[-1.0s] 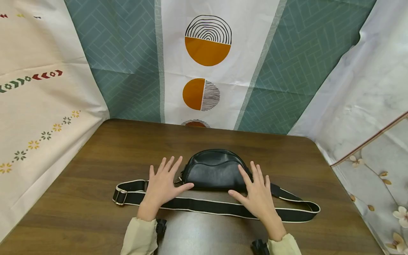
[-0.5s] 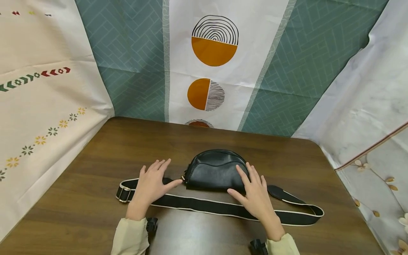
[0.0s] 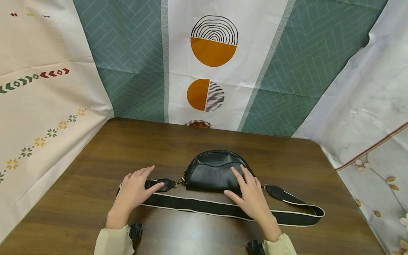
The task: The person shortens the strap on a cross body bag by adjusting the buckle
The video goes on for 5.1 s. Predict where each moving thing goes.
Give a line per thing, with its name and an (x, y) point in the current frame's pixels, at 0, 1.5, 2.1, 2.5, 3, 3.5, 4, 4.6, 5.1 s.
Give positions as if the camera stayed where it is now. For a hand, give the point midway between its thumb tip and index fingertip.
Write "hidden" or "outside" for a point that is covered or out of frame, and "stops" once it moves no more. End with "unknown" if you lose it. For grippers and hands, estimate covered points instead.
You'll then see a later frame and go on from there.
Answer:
black bag strap with white edges: (212, 208) (212, 208) (212, 209) (213, 210) (211, 206) (209, 202) (208, 202) (204, 202) (203, 202)
left hand: (156, 176) (127, 197) (127, 197) (129, 193) (138, 187) (159, 184) (176, 183) (188, 186) (195, 189)
right hand: (227, 181) (219, 184) (218, 184) (218, 185) (217, 185) (215, 186) (211, 186) (202, 186) (199, 186)

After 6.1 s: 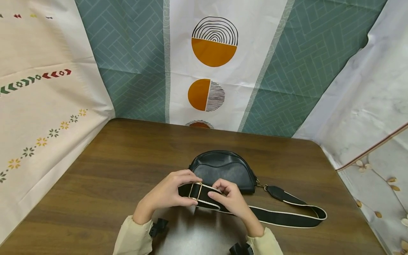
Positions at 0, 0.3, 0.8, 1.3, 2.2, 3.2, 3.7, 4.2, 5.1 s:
left hand: (199, 192) (199, 193) (198, 191) (199, 191) (206, 197) (204, 193) stops

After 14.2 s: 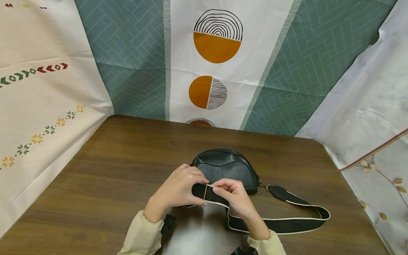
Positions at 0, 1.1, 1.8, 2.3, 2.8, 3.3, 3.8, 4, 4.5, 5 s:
right hand: (211, 190) (215, 192) (209, 191) (215, 192) (217, 193) (211, 192) (217, 192) (219, 192) (216, 192) (211, 191)

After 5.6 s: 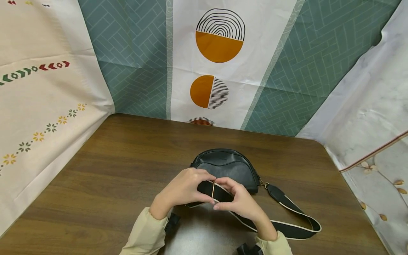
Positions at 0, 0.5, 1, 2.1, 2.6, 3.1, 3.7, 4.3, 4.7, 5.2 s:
black bag strap with white edges: (223, 196) (222, 192) (221, 192) (217, 184) (219, 182) (219, 183) (220, 181) (222, 180) (222, 182) (224, 183)
left hand: (214, 193) (216, 188) (212, 187) (200, 183) (196, 186) (195, 192) (200, 193) (199, 192) (199, 193) (203, 190)
right hand: (212, 195) (208, 190) (210, 190) (215, 187) (217, 187) (219, 184) (220, 180) (220, 180) (219, 184) (220, 188)

